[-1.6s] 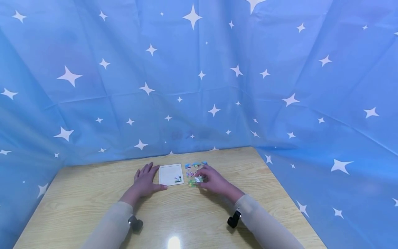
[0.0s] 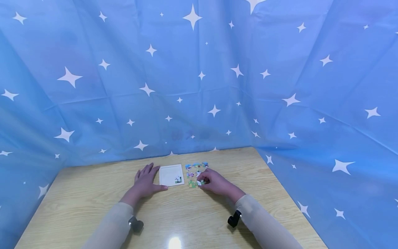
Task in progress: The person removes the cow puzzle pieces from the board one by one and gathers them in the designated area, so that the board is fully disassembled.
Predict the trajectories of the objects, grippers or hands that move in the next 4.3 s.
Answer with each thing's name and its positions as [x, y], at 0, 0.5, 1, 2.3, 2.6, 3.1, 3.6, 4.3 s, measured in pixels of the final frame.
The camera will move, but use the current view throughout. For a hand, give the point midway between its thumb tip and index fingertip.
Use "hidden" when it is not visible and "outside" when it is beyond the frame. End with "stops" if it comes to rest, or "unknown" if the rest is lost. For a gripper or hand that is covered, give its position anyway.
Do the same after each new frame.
right hand: [203, 185] [204, 185] [204, 185] [182, 180] [180, 182] [180, 183] [180, 183] [180, 179]

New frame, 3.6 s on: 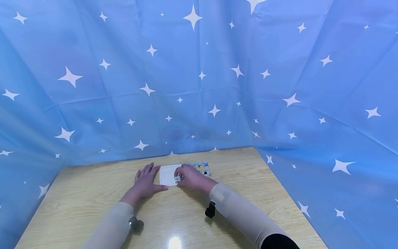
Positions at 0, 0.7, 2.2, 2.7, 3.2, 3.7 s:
green and white cow puzzle corner piece: [178, 179] [179, 178] [204, 179] [210, 180] stops
right hand: [180, 183] [181, 179] [207, 181] [211, 183] stops

